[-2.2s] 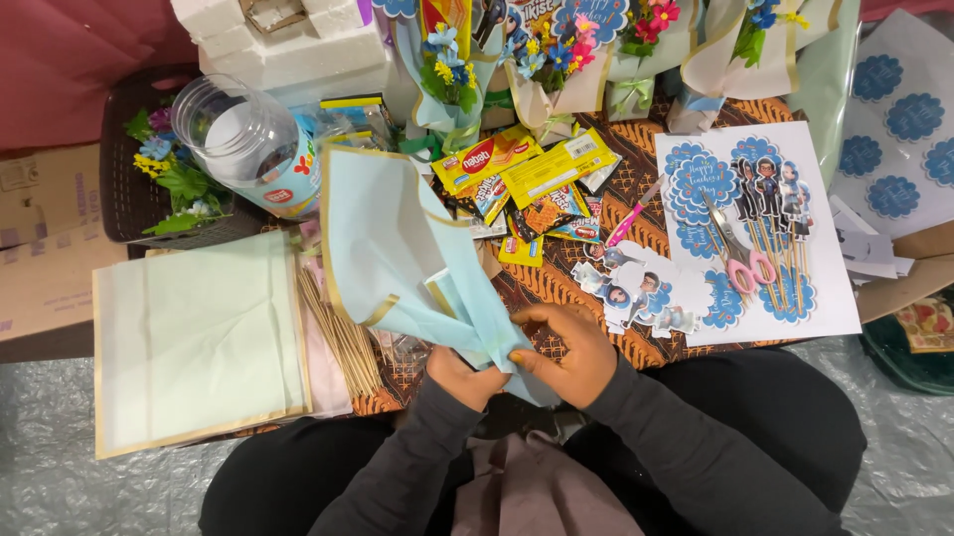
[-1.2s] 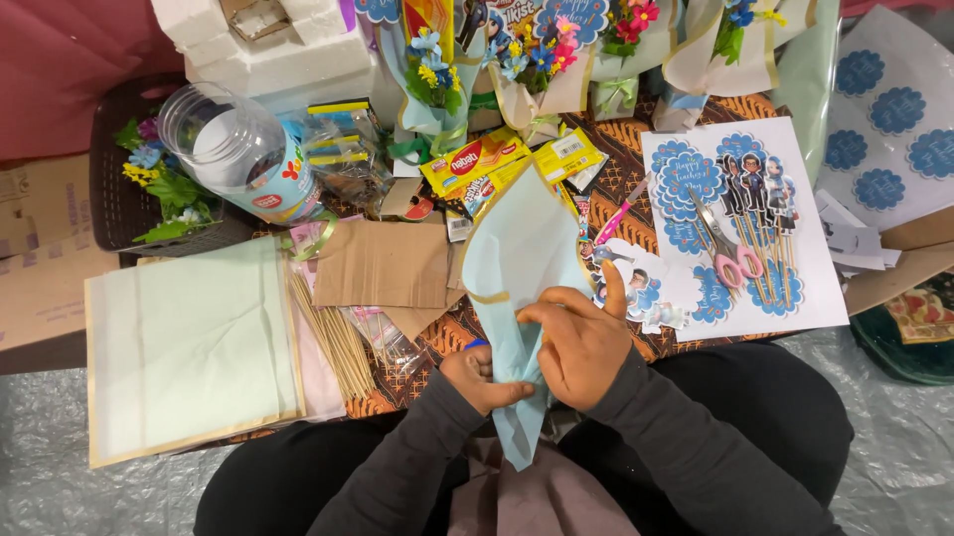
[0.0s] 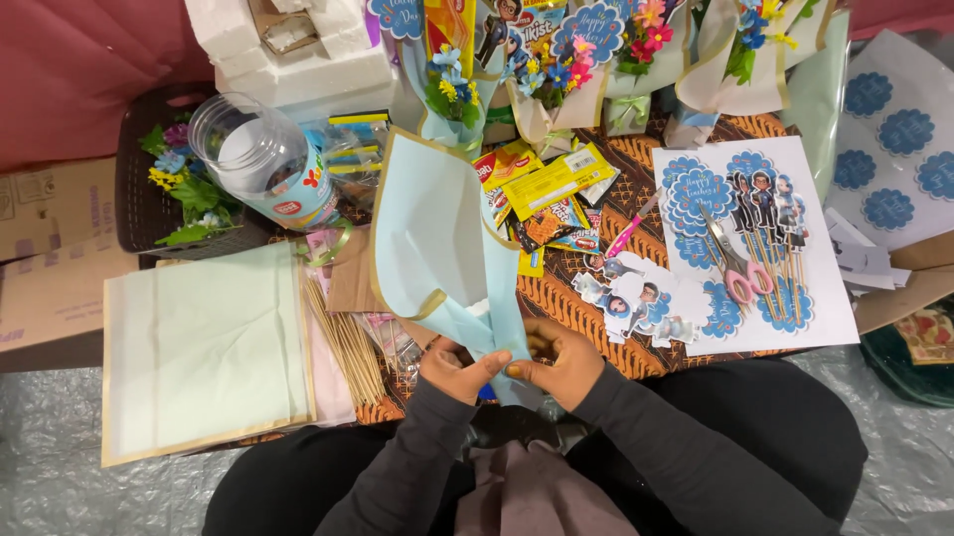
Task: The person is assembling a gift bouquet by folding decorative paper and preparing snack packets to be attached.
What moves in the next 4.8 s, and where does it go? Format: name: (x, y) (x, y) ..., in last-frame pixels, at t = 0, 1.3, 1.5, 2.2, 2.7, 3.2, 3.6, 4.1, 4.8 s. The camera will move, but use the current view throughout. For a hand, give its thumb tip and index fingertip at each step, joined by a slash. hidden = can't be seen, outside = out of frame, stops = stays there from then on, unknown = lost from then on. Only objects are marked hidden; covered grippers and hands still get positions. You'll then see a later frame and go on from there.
light blue gold-edged wrapping paper cone: (456, 268) (559, 331) (590, 399) (415, 273) (412, 273) (411, 296) (414, 294) (390, 332) (375, 362)
left hand: (511, 357)/(486, 339) (532, 414)/(530, 377) (523, 444)/(522, 410) (489, 341)/(459, 324) (500, 348)/(462, 318) (474, 332)/(437, 310) (477, 333)/(448, 313) (457, 338)/(440, 334) (468, 361)/(446, 337)
right hand: (508, 372)/(511, 330) (649, 281)/(686, 245) (623, 311)/(634, 313) (520, 351)/(510, 318) (518, 346)/(503, 326) (509, 374)/(511, 327) (517, 359)/(517, 335) (497, 355)/(510, 357) (515, 360)/(525, 360)

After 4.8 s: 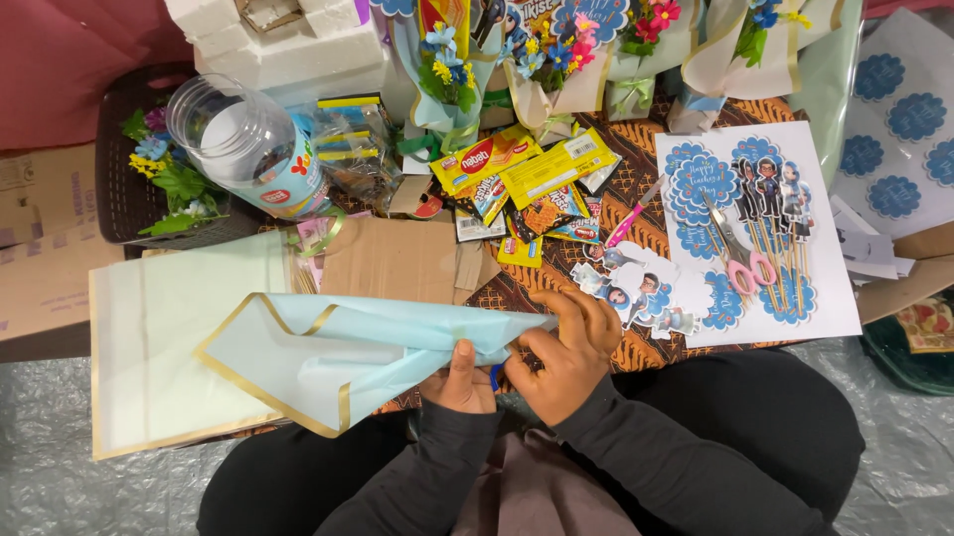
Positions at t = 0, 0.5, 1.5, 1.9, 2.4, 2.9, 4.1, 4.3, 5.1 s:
light blue gold-edged wrapping paper cone: (370, 351) (346, 374) (388, 289) (453, 304) (456, 302) (436, 258) (529, 254) (532, 254) (515, 255)
left hand: (466, 350)/(443, 325) (465, 362)/(445, 338) (459, 322)/(436, 305) (482, 331)/(476, 313) (487, 343)/(477, 325) (496, 353)/(472, 321) (524, 369)/(499, 363) (500, 368)/(523, 363) (509, 384)/(523, 372)
right hand: (515, 350)/(525, 350) (513, 348)/(533, 356) (501, 358)/(497, 337) (530, 365)/(509, 361) (522, 392)/(505, 392) (544, 362)/(541, 317) (538, 330)/(543, 298) (550, 324)/(550, 298) (536, 337)/(539, 304)

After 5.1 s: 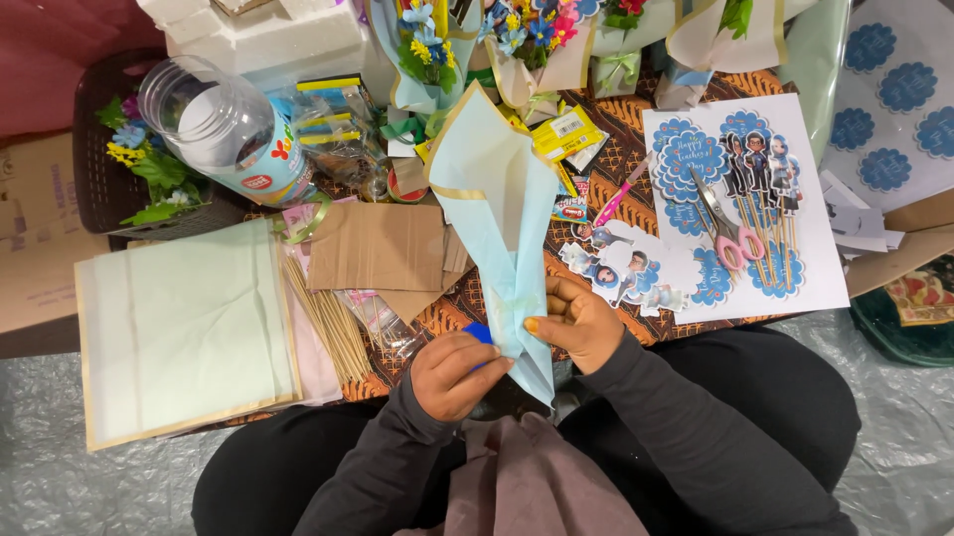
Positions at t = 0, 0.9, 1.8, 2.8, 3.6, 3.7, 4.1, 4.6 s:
light blue gold-edged wrapping paper cone: (502, 241) (502, 245) (534, 245) stops
left hand: (500, 372)/(513, 360) (523, 380)/(527, 374) (527, 330)/(518, 312) (537, 328)/(534, 309) (543, 327)/(539, 321) stops
right hand: (528, 324)/(530, 290) (524, 323)/(528, 292) (552, 316)/(566, 283) (570, 332)/(557, 303) (557, 329)/(559, 323) stops

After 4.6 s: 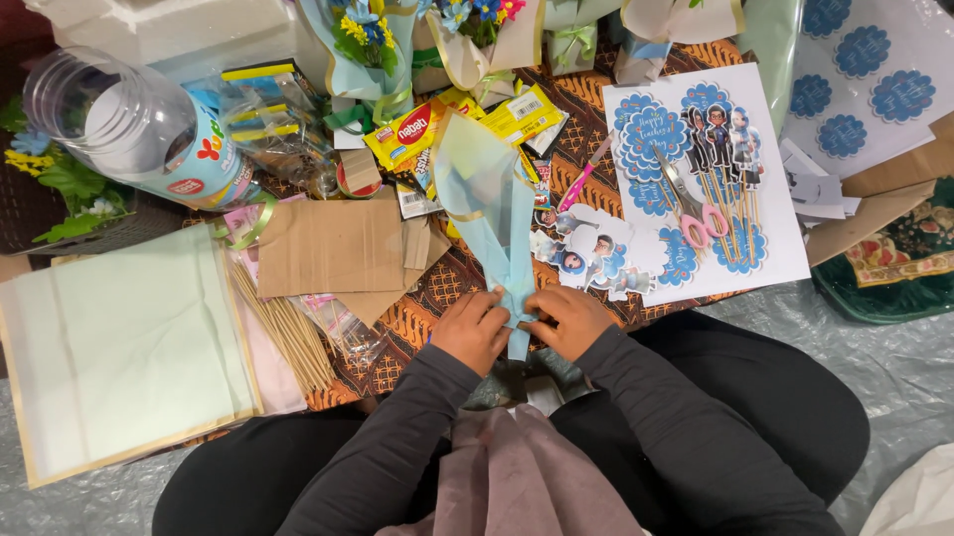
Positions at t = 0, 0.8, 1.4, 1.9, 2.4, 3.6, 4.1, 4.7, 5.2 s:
light blue gold-edged wrapping paper cone: (493, 229) (495, 231) (492, 223) (494, 223) (493, 221) (479, 193) (479, 198) (477, 197) (467, 189)
left hand: (508, 318)/(506, 313) (517, 322)/(509, 314) (515, 322)/(506, 312) (513, 320)/(510, 313) (517, 320)/(506, 313) (493, 290)/(512, 270) (500, 301)/(515, 276) (503, 295)/(511, 271) (507, 284)/(510, 277)
right hand: (526, 322)/(527, 308) (523, 355)/(526, 314) (529, 320)/(526, 315) (533, 316)/(529, 302) (522, 323)/(528, 306) (522, 293)/(524, 285) (531, 285)/(529, 280) stops

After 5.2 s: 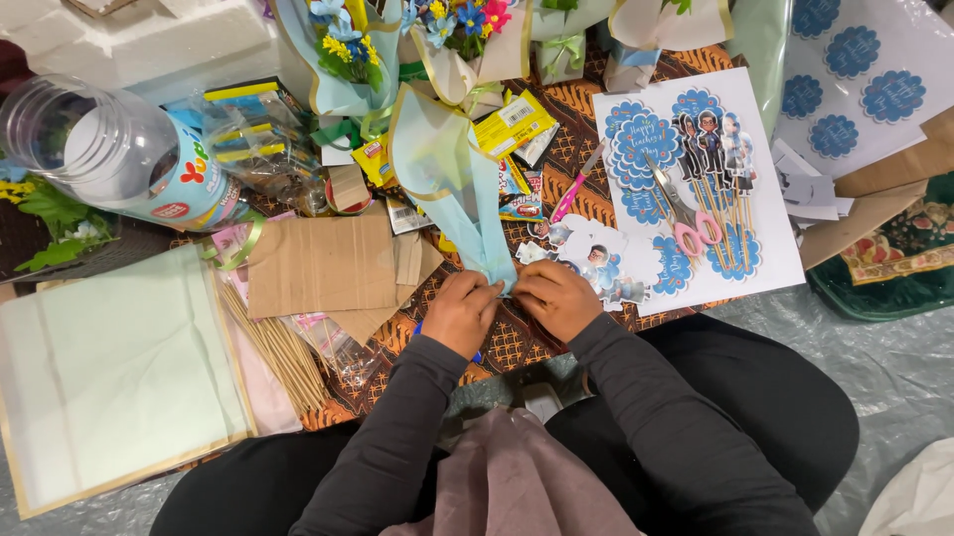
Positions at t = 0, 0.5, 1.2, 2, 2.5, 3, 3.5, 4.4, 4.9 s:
light blue gold-edged wrapping paper cone: (455, 197) (448, 194) (444, 190) (422, 190) (429, 195) (515, 220) (523, 233) (433, 199) (384, 220)
left hand: (497, 292)/(500, 284) (493, 296)/(498, 282) (491, 287)/(490, 269) (498, 298)/(469, 262) (507, 326)/(487, 286) (536, 352)/(512, 297) (543, 359)/(522, 327) (488, 311)/(466, 286) (446, 336)/(422, 305)
right hand: (517, 288)/(516, 286) (508, 288)/(508, 284) (496, 279)/(503, 275) (492, 286)/(502, 291) (504, 321)/(523, 282) (525, 359)/(531, 296) (513, 344)/(545, 304) (790, 224)/(783, 214) (550, 267)/(539, 261)

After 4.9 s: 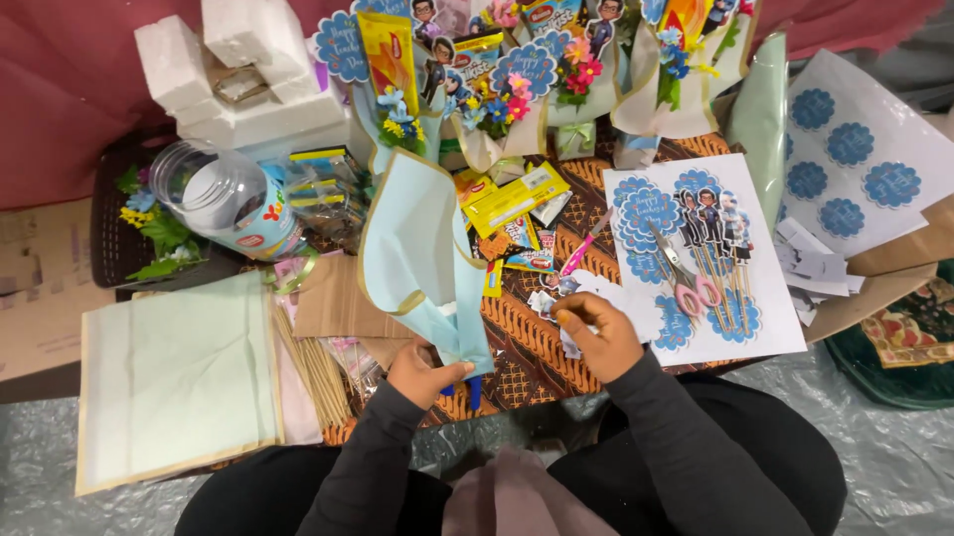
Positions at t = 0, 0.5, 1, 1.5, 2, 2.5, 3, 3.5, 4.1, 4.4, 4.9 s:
light blue gold-edged wrapping paper cone: (426, 268) (494, 345) (517, 435) (441, 309) (501, 323) (507, 340) (545, 386) (546, 390) (535, 375) (539, 377) (433, 282)
left hand: (468, 372)/(450, 344) (460, 411)/(453, 376) (457, 470)/(476, 430) (458, 410)/(457, 380) (473, 401)/(460, 366) (483, 429)/(474, 413) (471, 461)/(487, 429) (469, 461)/(481, 429) (465, 457)/(483, 427) (468, 457)/(482, 424) (469, 385)/(459, 356)
right hand: (561, 312)/(553, 308) (523, 339)/(545, 306) (515, 362)/(516, 364) (611, 269)/(599, 271) (549, 319)/(547, 302) (575, 294)/(586, 282) (609, 297)/(599, 289) (556, 333)/(566, 286) (614, 302)/(619, 266) (585, 299)/(590, 304) (548, 321)/(542, 302)

